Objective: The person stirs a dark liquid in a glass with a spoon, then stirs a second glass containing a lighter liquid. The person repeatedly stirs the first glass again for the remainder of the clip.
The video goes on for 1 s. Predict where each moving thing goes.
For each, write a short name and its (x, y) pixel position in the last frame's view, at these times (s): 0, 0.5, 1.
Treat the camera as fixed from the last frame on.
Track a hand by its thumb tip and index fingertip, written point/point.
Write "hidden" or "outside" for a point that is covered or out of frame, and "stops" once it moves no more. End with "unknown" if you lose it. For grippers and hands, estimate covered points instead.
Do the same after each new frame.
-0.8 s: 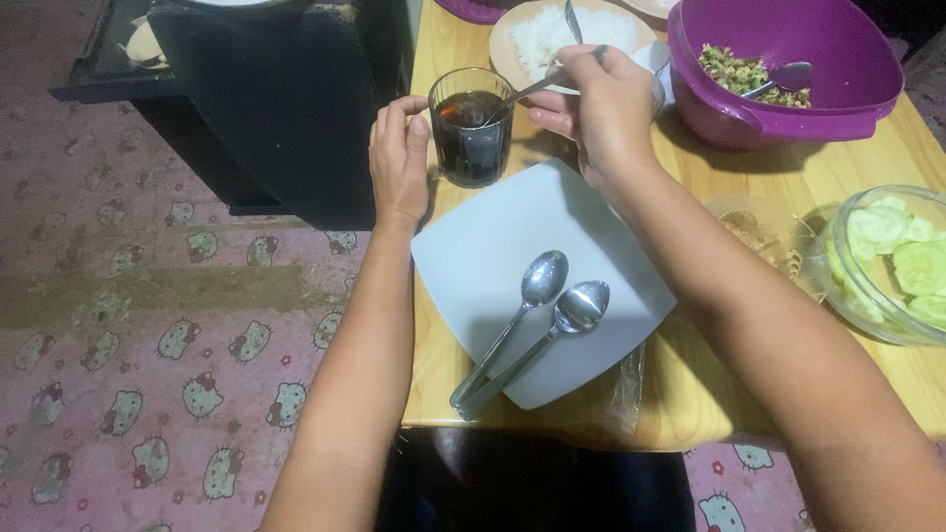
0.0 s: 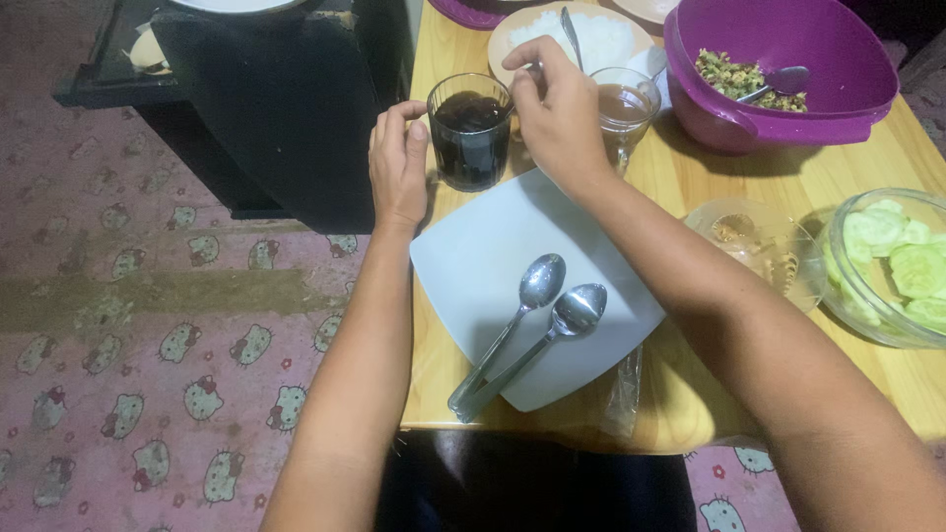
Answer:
metal stirring spoon: (511, 103) (536, 90) hidden
right hand: (524, 74)/(515, 68) (595, 47)/(587, 44) (514, 70)/(511, 59)

